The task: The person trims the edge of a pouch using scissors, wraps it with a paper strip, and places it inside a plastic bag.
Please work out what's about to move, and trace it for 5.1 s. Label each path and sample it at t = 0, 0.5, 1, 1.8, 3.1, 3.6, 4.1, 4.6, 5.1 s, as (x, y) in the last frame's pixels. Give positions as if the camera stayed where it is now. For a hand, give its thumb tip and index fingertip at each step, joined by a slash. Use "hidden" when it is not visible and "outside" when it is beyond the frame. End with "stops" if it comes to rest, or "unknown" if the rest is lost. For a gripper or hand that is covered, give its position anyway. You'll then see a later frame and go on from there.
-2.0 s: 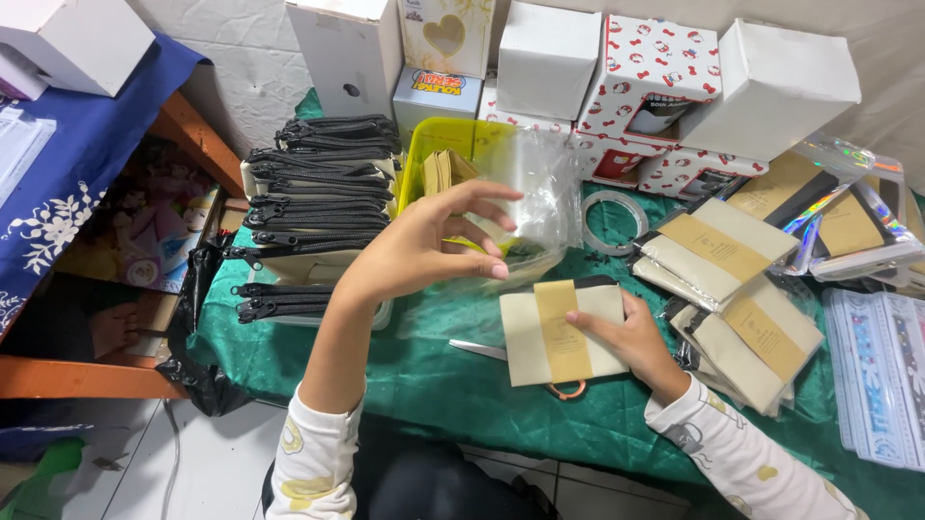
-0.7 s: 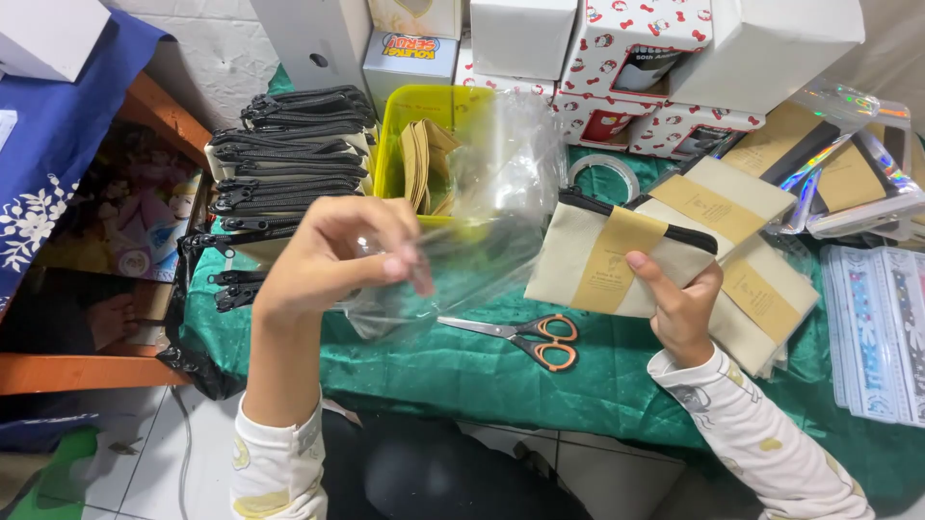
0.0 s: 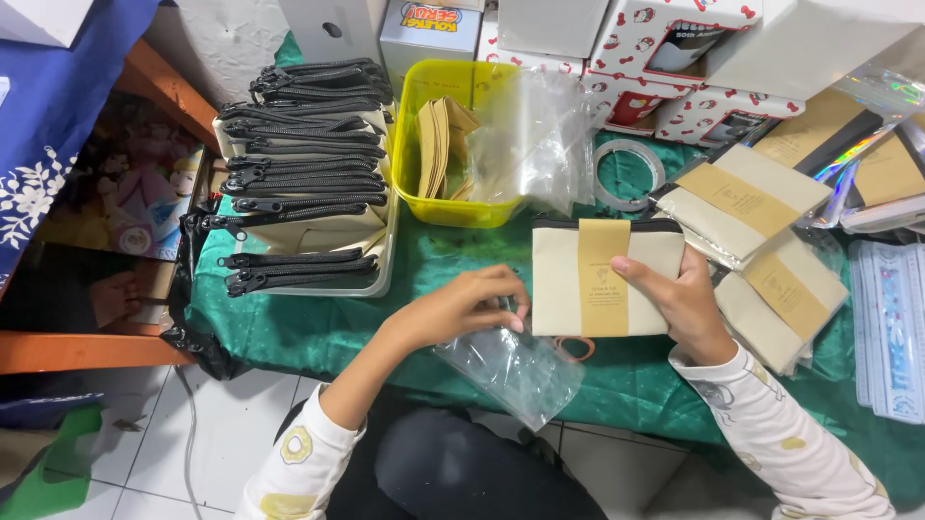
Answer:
cream pouch with kraft paper band: (606, 279) (593, 300) (593, 306) (588, 330) (560, 358) (564, 328) (570, 334) (561, 338) (583, 333)
clear plastic bag: (512, 370) (513, 355) (509, 348) (518, 369) (485, 391) (479, 355) (488, 371) (512, 369) (506, 353)
left hand: (524, 321)/(523, 312) (522, 289)/(519, 284) (506, 300)/(502, 266) (520, 305)/(521, 294) (549, 297)/(549, 286) (497, 324)/(502, 281) (503, 325)/(517, 273) (526, 319)/(535, 274) (539, 324)/(562, 281)
right hand: (610, 259)/(630, 241) (594, 281)/(608, 263) (599, 287)/(607, 276) (588, 310)/(593, 300) (558, 323)/(553, 318) (570, 304)/(567, 298) (577, 308)/(577, 301) (561, 317)/(565, 308) (583, 311)/(574, 290)

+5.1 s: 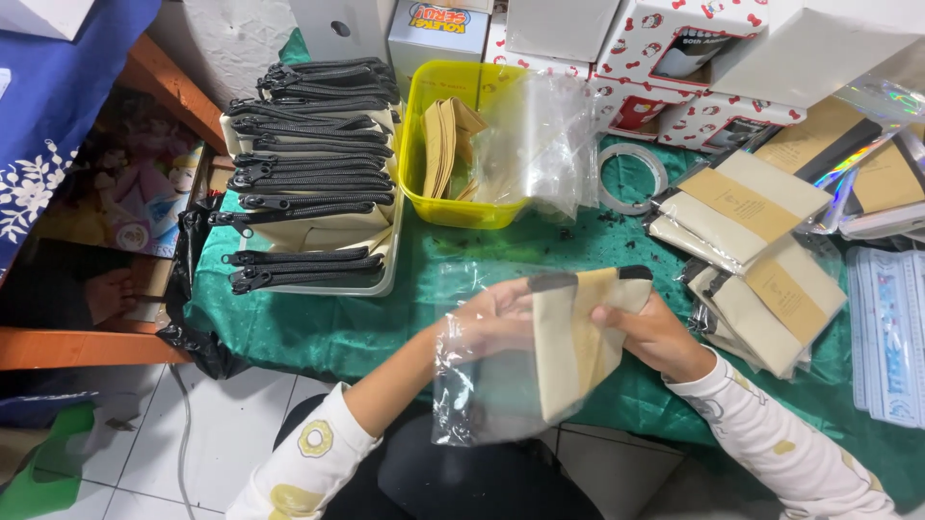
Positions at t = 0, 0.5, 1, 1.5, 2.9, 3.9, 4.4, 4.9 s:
cream pouch with kraft paper band: (585, 335) (568, 326) (548, 309) (552, 309) (570, 306) (578, 308) (568, 299) (562, 311)
clear plastic bag: (509, 354) (522, 326) (507, 332) (529, 342) (570, 296) (578, 301) (568, 299) (562, 311)
left hand: (543, 326)/(565, 283) (563, 328)/(570, 298) (555, 318)/(549, 293) (549, 305)/(546, 288) (525, 292)/(512, 248) (541, 314)/(538, 297) (535, 318)/(524, 321) (544, 318)/(540, 333)
right hand: (586, 313)/(577, 292) (572, 309)/(576, 288) (588, 291)/(618, 263) (590, 289)/(587, 287) (622, 312)/(674, 250) (608, 313)/(630, 306) (597, 338)/(612, 344) (571, 348)/(574, 343)

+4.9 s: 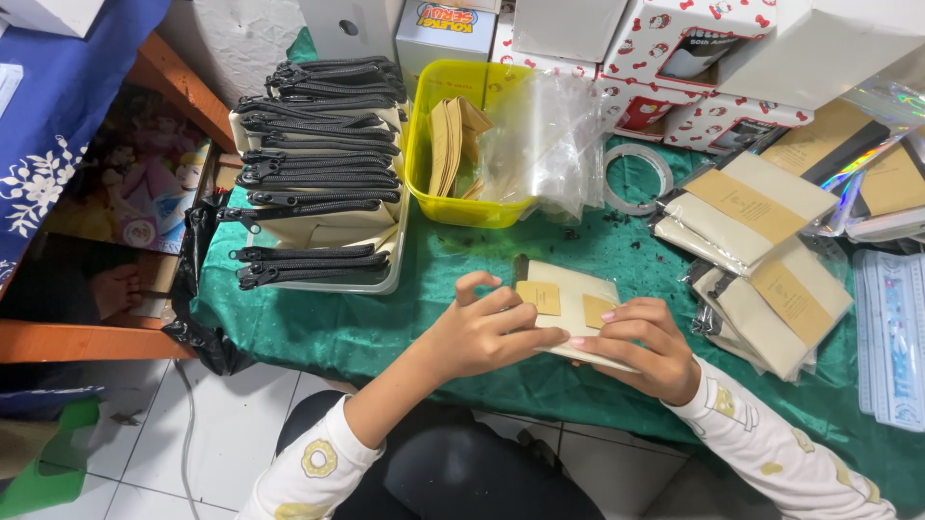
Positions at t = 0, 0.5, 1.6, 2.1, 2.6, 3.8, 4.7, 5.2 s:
cream pouch with kraft paper band: (569, 311) (567, 309) (717, 219) (712, 197) stops
clear plastic bag: (569, 311) (567, 309) (717, 219) (712, 197) stops
cream pouch with black zipper: (314, 273) (314, 273) (314, 273) (314, 273) (313, 277) (545, 258) (538, 262) (528, 268)
left hand: (552, 316)/(549, 332) (532, 301)/(506, 321) (530, 299)/(501, 303) (551, 334)/(538, 336) (533, 315)/(513, 312) (534, 299)/(530, 298) (555, 322)/(545, 332) (533, 312)/(528, 317)
right hand: (578, 348)/(581, 343) (594, 343)/(595, 340) (806, 218)/(825, 221) (560, 314)/(565, 304) (380, 266)/(378, 249) (566, 329)/(575, 320) (552, 329)/(566, 334) (576, 298)/(572, 300)

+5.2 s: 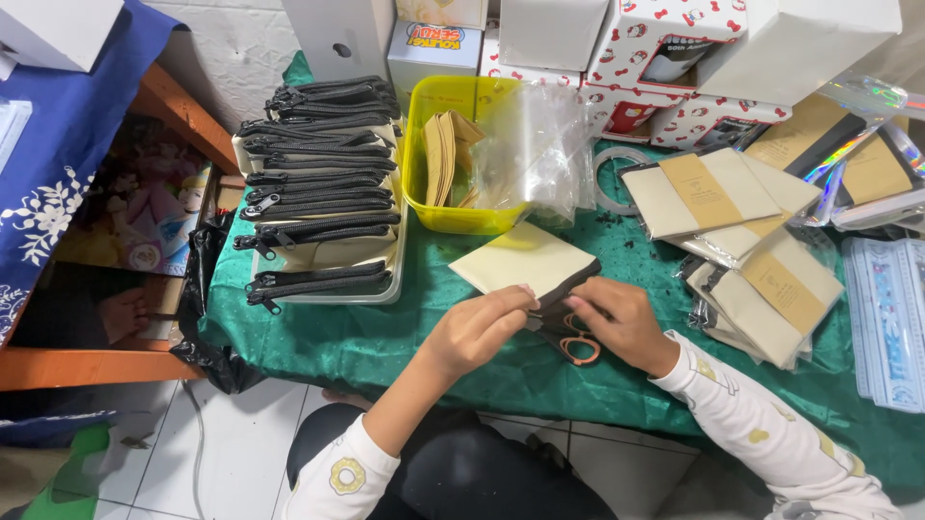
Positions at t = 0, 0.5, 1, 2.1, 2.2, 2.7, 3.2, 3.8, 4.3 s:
cream pouch with black zipper: (525, 269) (521, 260) (562, 290) (545, 284) (534, 287) (495, 320) (491, 323) (514, 282) (518, 327)
scissors with orange and black handles: (561, 338) (561, 338) (561, 338) (561, 338) (561, 338) (566, 336) (570, 335) (610, 261) (537, 322)
left hand: (530, 310)/(526, 315) (487, 276)/(487, 291) (493, 287)/(515, 278) (487, 289)/(493, 275) (472, 282)/(482, 271) (449, 260)/(455, 250) (464, 266)/(463, 256) (460, 267)/(464, 255) (478, 269)/(475, 267)
right hand: (573, 296)/(569, 298) (622, 264)/(613, 275) (631, 301)/(623, 302) (626, 315)/(617, 318) (618, 309)/(610, 328) (552, 343)/(565, 332) (588, 334)/(581, 319) (649, 292)/(659, 269) (563, 364)/(551, 315)

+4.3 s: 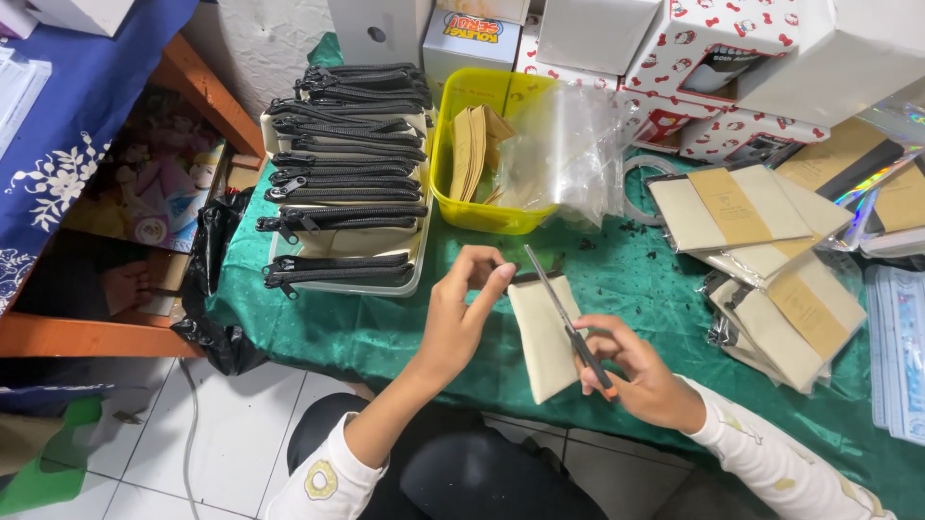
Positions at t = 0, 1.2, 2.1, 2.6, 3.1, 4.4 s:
cream pouch with black zipper: (546, 332) (557, 331) (579, 336) stops
left hand: (508, 270)/(504, 268) (524, 287)/(529, 273) (550, 305)/(553, 301) (547, 306)/(552, 303) (546, 304)/(546, 302) (537, 302)/(540, 294)
right hand: (583, 372)/(574, 322) (578, 385)/(576, 327) (570, 381)/(587, 334) (572, 364)/(590, 321) (584, 356)/(594, 317) (571, 365)/(587, 323)

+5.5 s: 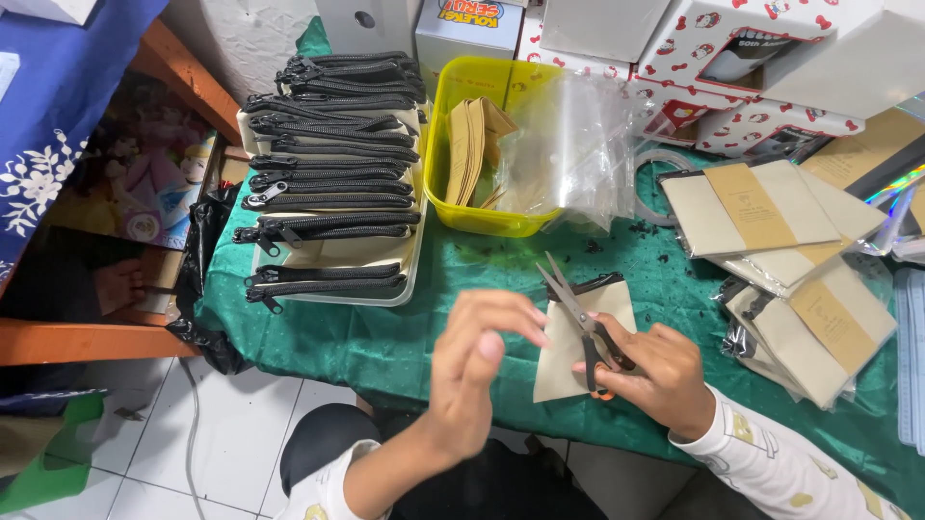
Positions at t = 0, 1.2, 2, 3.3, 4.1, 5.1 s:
cream pouch with black zipper: (581, 338) (581, 338) (582, 348) (582, 359) (579, 348) (584, 306)
scissors with orange and black handles: (587, 326) (581, 332) (597, 341) (600, 346) (609, 341) (591, 348)
left hand: (486, 338)/(547, 345) (502, 482)/(712, 514) (560, 310)/(558, 295) (564, 317)/(557, 295) (555, 323)/(537, 303) (552, 307)/(537, 277)
right hand: (579, 362)/(592, 330) (572, 363)/(590, 330) (585, 368)/(602, 324) (585, 380)/(604, 328) (586, 386)/(607, 326) (577, 393)/(591, 332)

